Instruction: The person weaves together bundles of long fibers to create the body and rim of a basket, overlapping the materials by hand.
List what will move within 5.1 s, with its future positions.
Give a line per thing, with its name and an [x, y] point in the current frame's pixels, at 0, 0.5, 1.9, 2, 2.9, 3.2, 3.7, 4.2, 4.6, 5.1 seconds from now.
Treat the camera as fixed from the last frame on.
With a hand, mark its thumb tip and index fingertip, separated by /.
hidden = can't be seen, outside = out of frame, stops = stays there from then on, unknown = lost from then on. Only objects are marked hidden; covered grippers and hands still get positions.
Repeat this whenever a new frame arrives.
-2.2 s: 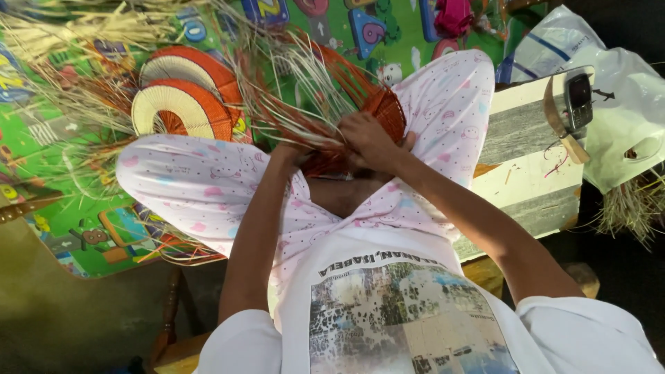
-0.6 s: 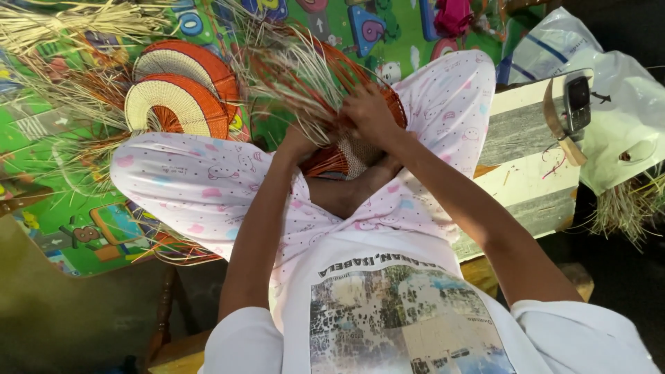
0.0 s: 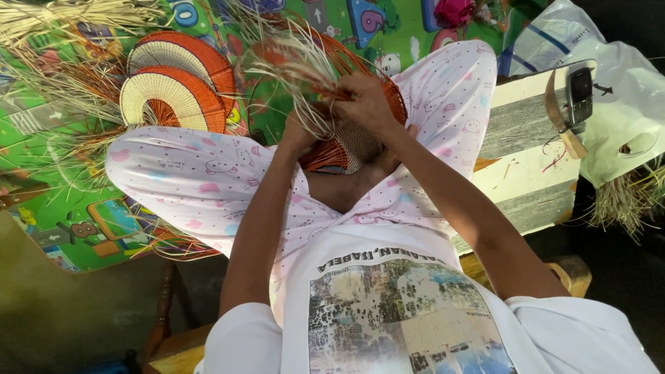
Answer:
left hand: [333, 132]/[326, 121] [333, 131]/[326, 121] [334, 121]/[326, 112] [335, 121]/[326, 112] [338, 110]/[328, 101] [338, 110]/[328, 101] [340, 110]/[330, 101] [341, 105]/[330, 98] [343, 106]/[333, 98] [346, 109]/[336, 101]
right hand: [328, 110]/[342, 106] [344, 114]/[347, 107] [361, 127]/[357, 113] [359, 114]/[351, 100] [360, 130]/[361, 121] [356, 107]/[358, 98] [352, 112]/[353, 106] [356, 107]/[361, 105] [360, 121]/[364, 117] [360, 109]/[366, 108]

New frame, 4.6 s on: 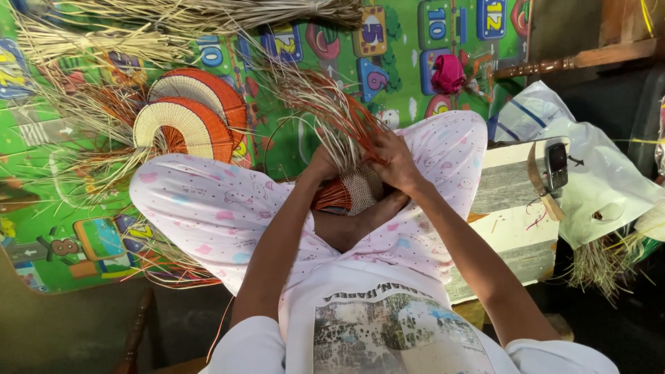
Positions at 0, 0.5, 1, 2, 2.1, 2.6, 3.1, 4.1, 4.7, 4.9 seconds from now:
left hand: [349, 142]/[340, 134] [352, 146]/[343, 137] [352, 143]/[342, 136] [355, 146]/[344, 137] [357, 148]/[347, 139] [356, 143]/[345, 134] [363, 144]/[350, 135] [362, 152]/[351, 145] stops
right hand: [364, 158]/[368, 154] [365, 146]/[371, 146] [371, 159]/[373, 151] [371, 155]/[372, 154] [368, 145]/[366, 140] [370, 152]/[373, 148] [364, 142]/[368, 129] [362, 142]/[374, 144] [365, 154]/[373, 151] [366, 137]/[369, 131]

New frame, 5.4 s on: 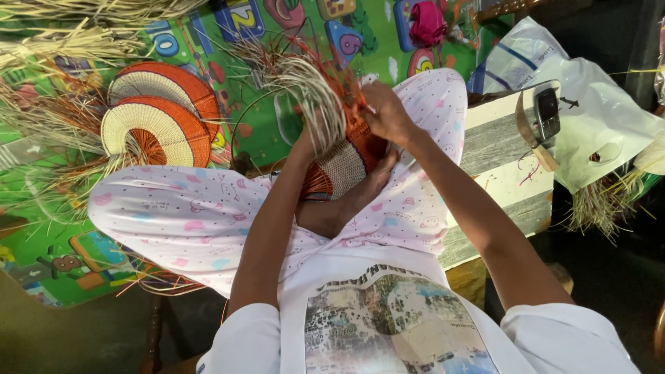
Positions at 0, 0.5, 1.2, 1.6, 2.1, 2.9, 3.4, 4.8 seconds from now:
left hand: [340, 124]/[330, 117] [334, 119]/[325, 111] [327, 115]/[320, 105] [328, 114]/[321, 104] [330, 111]/[324, 102] [326, 110]/[323, 100] [331, 121]/[323, 116] [327, 118]/[326, 109]
right hand: [352, 115]/[355, 109] [355, 124]/[355, 112] [355, 125]/[357, 118] [347, 123]/[348, 116] [337, 95]/[349, 98] [338, 93]/[338, 92] [351, 118]/[357, 110] [355, 121]/[359, 117]

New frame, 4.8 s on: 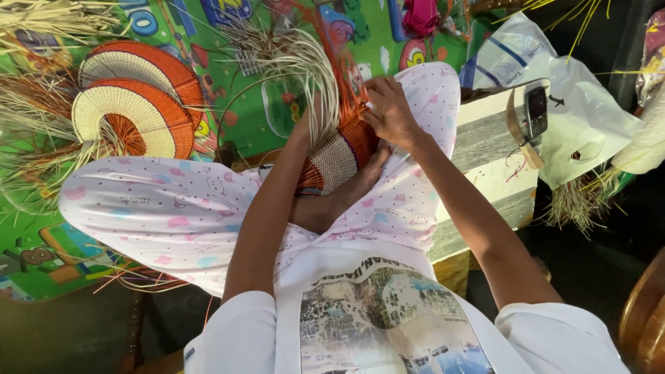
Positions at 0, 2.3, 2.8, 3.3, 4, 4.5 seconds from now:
orange and cream woven piece with long loose fibers: [332, 148] [334, 151] [337, 152] [351, 155] stops
left hand: [325, 108]/[324, 99] [317, 73]/[312, 82] [262, 35]/[258, 45] outside [366, 109]/[363, 84] [362, 109]/[354, 88]
right hand: [355, 112]/[360, 108] [361, 119]/[376, 77] [419, 157]/[414, 146] [515, 230]/[504, 209] [552, 147]/[558, 127] [540, 139]/[545, 128]

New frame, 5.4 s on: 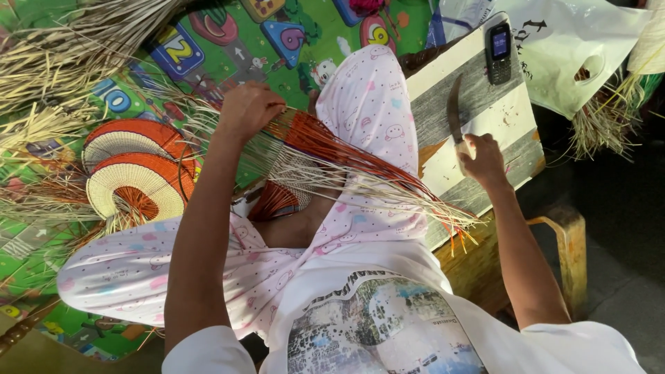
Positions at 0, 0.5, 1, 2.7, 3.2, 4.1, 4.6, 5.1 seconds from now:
orange and cream woven piece with long loose fibers: [296, 166] [297, 167] [299, 157] [294, 157] [289, 154] [282, 154] [278, 168] [282, 170]
left hand: [287, 108]/[282, 108] [265, 106]/[263, 103] [288, 119]/[291, 107] [274, 97]/[275, 98] [299, 102]/[272, 107] [248, 169]/[255, 178] [253, 187]/[261, 194] [257, 195]/[266, 193]
right hand: [463, 153]/[468, 134] [286, 107]/[293, 116] [384, 1]/[388, 18] [281, 88]/[295, 96] [247, 4]/[266, 20] [284, 86]/[281, 88] [261, 140]/[265, 140] [262, 179]/[265, 173]

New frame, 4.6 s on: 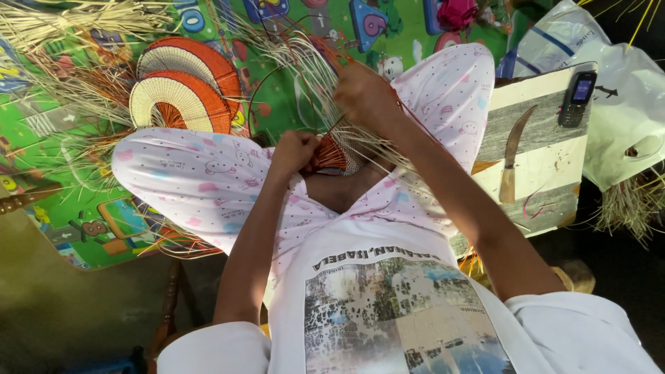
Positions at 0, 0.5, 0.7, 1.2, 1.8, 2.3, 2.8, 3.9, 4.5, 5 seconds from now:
orange and cream woven piece with long loose fibers: [345, 135] [348, 138] [346, 139] [346, 127] [357, 136] [354, 141] [352, 142] [360, 148] [358, 140] [357, 139]
left hand: [317, 143]/[321, 153] [319, 152]/[326, 153] [287, 151]/[291, 153] [184, 252]/[182, 242] [297, 164]/[297, 160] [332, 145]/[332, 139] [327, 147]/[329, 140] [247, 96]/[251, 59] [321, 143]/[324, 134] [336, 138]/[327, 138]
right hand: [339, 104]/[342, 105] [325, 139]/[331, 135] [318, 143]/[326, 139] [313, 129]/[323, 128] [364, 93]/[364, 95] [349, 123]/[346, 110] [341, 134]/[325, 107] [345, 139]/[348, 128] [347, 141]/[342, 136] [326, 126]/[329, 114]

